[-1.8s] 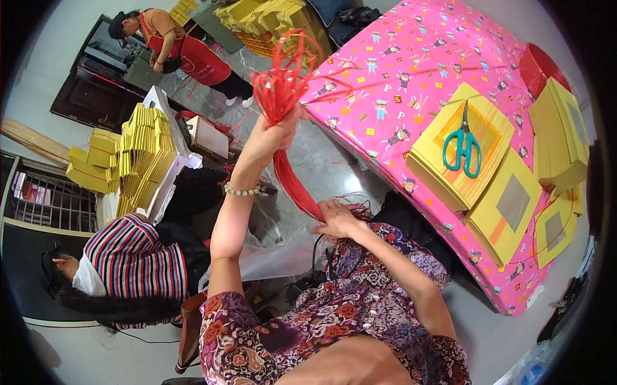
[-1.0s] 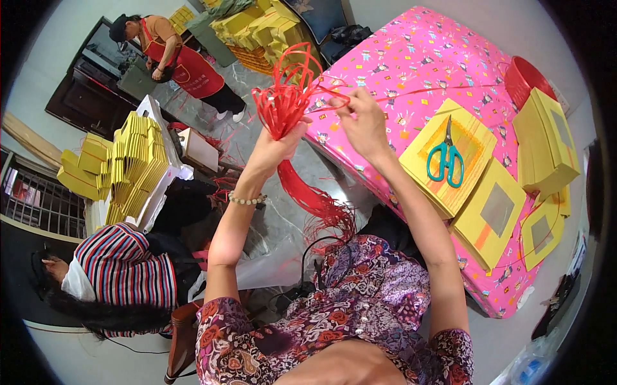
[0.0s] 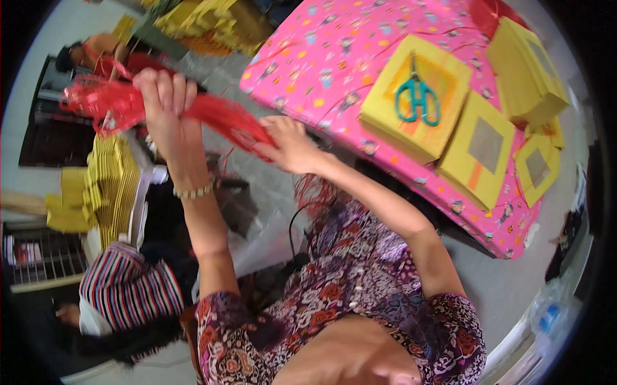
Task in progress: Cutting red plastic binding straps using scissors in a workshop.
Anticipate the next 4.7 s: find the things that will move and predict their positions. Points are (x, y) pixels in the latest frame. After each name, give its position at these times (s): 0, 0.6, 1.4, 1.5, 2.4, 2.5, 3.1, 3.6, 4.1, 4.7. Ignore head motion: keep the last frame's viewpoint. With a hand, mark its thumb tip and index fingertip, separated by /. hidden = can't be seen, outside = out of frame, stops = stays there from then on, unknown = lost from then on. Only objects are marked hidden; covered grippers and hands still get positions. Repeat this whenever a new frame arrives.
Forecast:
bundle of red plastic straps: (188, 106) (212, 170) (281, 217) (286, 215) (274, 194) (277, 194) (264, 164) (287, 166) (284, 176) (279, 170)
left hand: (137, 80)/(154, 83) (183, 149)/(202, 149) (267, 180)/(250, 164) (271, 178)/(260, 165) (305, 182)/(303, 183) (308, 186)/(307, 187) (288, 117)/(292, 122) (291, 165)/(290, 173) (267, 212)/(270, 208) (280, 175)/(305, 164)
right hand: (256, 150)/(266, 117) (290, 135)/(261, 149) (289, 171)/(288, 179) (288, 174)/(287, 179) (265, 212)/(274, 214) (266, 213)/(275, 215) (261, 218)/(265, 213) (292, 141)/(273, 140) (303, 123)/(297, 129) (262, 185)/(269, 201)

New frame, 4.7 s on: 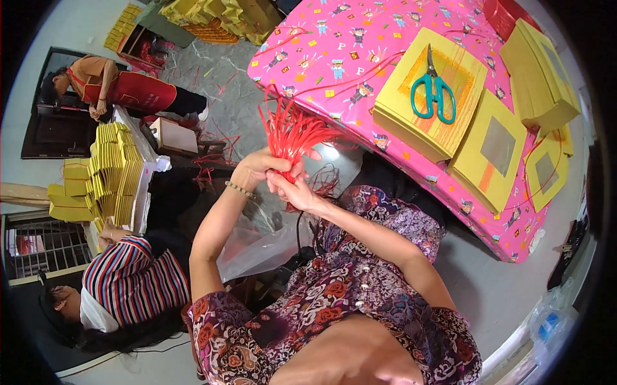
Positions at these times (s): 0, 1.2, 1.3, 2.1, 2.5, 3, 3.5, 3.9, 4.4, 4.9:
bundle of red plastic straps: (287, 159) (297, 109) (294, 109) (268, 102) (275, 106) (282, 111) (296, 121) (289, 125) (302, 128) (300, 126)
teal-handled scissors: (432, 83) (427, 82) (425, 83) (408, 99) (388, 78) (420, 78) (410, 71) (414, 79) (392, 90) (390, 114)
left hand: (288, 164)/(314, 153) (317, 97)/(321, 111) (315, 98)/(320, 111) (288, 84)/(297, 93) (298, 91)/(306, 102) (304, 104)/(311, 113) (313, 124)/(322, 126) (311, 128)/(307, 135) (316, 139)/(325, 132) (320, 128)/(324, 126)
right hand: (269, 173)/(275, 191) (422, 99)/(444, 91) (421, 98)/(444, 89) (449, 91)/(404, 116) (417, 61)/(388, 96) (450, 71)/(410, 99) (449, 59)/(398, 89) (451, 69)/(410, 102) (423, 73)/(391, 115) (419, 96)/(385, 140)

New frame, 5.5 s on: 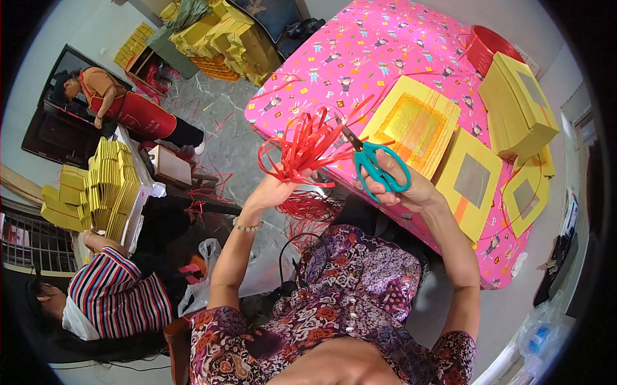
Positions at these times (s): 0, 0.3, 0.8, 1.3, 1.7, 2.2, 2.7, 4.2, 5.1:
bundle of red plastic straps: (292, 171) (292, 172) (294, 174) (297, 175) (293, 171) (296, 168) (303, 174) (306, 173) (301, 172)
teal-handled scissors: (367, 156) (374, 155) (372, 156) (369, 148) (384, 135) (370, 161) (360, 161) (367, 162) (366, 162)
left hand: (308, 173)/(313, 168) (306, 175)/(312, 169) (306, 174)/(313, 168) (309, 175)/(314, 172) (308, 174)/(313, 171) (306, 181)/(315, 177) (317, 177)/(322, 179) (319, 183)/(324, 180) (316, 177)/(317, 182)
right hand: (386, 148)/(369, 176) (395, 145)/(373, 174) (393, 143)/(370, 173) (391, 137)/(369, 168) (403, 126)/(381, 150) (405, 157)/(358, 184) (386, 158)/(355, 181) (393, 157)/(361, 181) (392, 156)/(360, 182)

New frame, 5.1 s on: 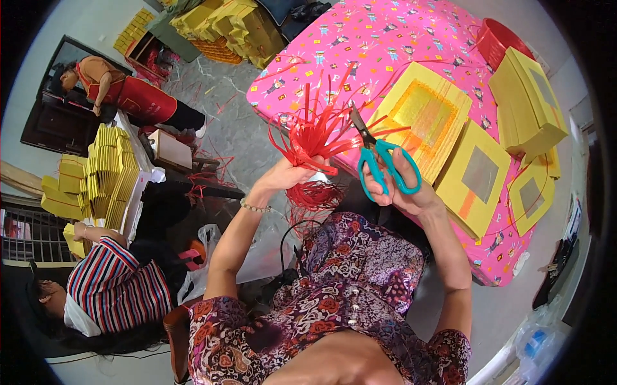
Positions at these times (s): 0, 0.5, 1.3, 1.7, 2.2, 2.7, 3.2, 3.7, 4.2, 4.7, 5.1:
bundle of red plastic straps: (305, 158) (302, 158) (314, 161) (309, 162) (315, 160) (319, 162) (327, 161) (337, 163) (334, 164) stops
teal-handled scissors: (375, 150) (369, 170) (369, 159) (384, 145) (366, 182) (367, 179) (371, 171) (377, 163) (395, 176) (382, 192) (397, 180)
left hand: (320, 162)/(321, 168) (318, 163)/(320, 167) (320, 169)/(328, 160) (319, 166)/(325, 159) (326, 169)/(328, 165) (329, 167)/(336, 160) (339, 170)/(350, 158) (346, 170)/(353, 158) (342, 175)/(353, 166) (340, 185)/(346, 184) (342, 184)/(345, 185)
right hand: (403, 146)/(368, 170) (400, 169)/(361, 190) (388, 150)/(364, 177) (404, 143)/(379, 165) (389, 192)/(363, 199) (383, 193)/(366, 193) (389, 178)/(370, 184) (396, 166)/(372, 176) (426, 186)/(384, 194) (405, 208)/(379, 203) (433, 194)/(384, 180)

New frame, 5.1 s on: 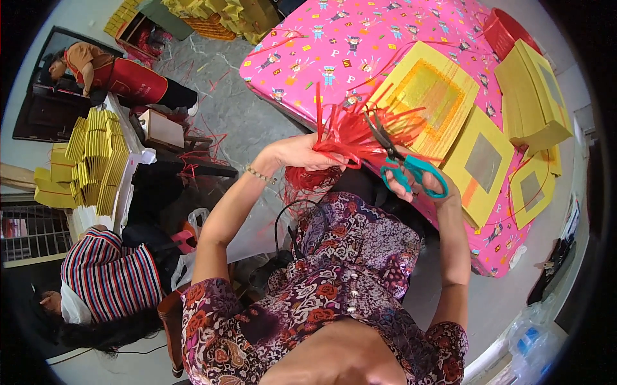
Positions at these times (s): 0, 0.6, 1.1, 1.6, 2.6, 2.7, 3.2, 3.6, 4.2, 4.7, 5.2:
bundle of red plastic straps: (330, 146) (332, 132) (335, 135) (328, 137) (333, 140) (332, 143) (335, 146) (339, 151) (339, 156) (330, 158) (331, 164)
teal-handled scissors: (400, 163) (384, 168) (379, 162) (386, 163) (386, 159) (388, 154) (382, 173) (384, 160) (385, 169) (429, 168) (404, 186)
left hand: (340, 164)/(343, 165) (347, 141)/(353, 136) (354, 144)/(361, 139) (348, 142)/(349, 143) (341, 138)/(352, 150) (333, 131)/(350, 156) (344, 142)/(341, 157) (355, 157)/(351, 164) (355, 166)/(353, 164) (347, 182)/(354, 155) (346, 182)/(353, 154)
right hand: (438, 180)/(385, 162) (412, 174)/(377, 188) (402, 168)/(371, 181) (417, 169)/(377, 183) (384, 170)/(382, 171) (393, 162)/(384, 170) (401, 185)/(375, 191) (401, 166)/(375, 178) (405, 174)/(373, 185) (465, 183)/(406, 185) (436, 192)/(394, 207)

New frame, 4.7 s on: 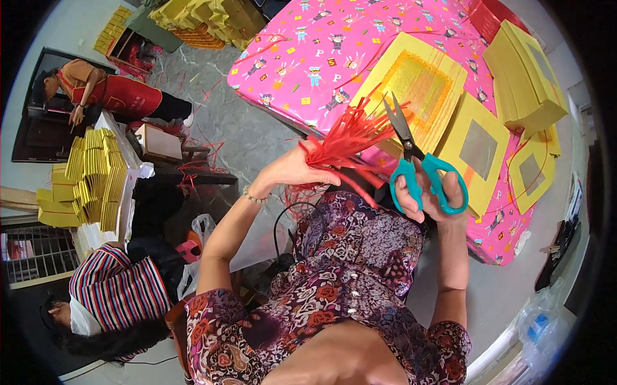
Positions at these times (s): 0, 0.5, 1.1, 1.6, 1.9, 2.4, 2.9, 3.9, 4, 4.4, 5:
bundle of red plastic straps: (320, 159) (322, 165) (326, 160) (331, 161) (330, 162) (330, 164) (331, 159) (340, 163) (328, 155) (316, 149) (302, 144)
teal-handled scissors: (417, 161) (394, 181) (395, 178) (389, 177) (390, 175) (398, 159) (406, 210) (378, 193) (394, 188) (430, 167) (421, 79)
left hand: (339, 182)/(345, 154) (338, 182)/(343, 153) (341, 178)/(347, 149) (342, 170)/(350, 147) (341, 172)/(349, 150) (341, 175)/(347, 153) (332, 162)/(331, 147) (348, 175)/(348, 149) (349, 159)/(347, 150) (306, 117)/(340, 148) (316, 126)/(325, 142)
right hand: (457, 173)/(396, 181) (427, 185)/(387, 203) (423, 185)/(384, 202) (410, 184)/(376, 187) (410, 181)/(376, 183) (420, 161)/(386, 169) (417, 219)/(403, 216) (386, 204)/(381, 204) (410, 205)/(391, 199) (448, 190)/(415, 175) (422, 94)/(438, 92)

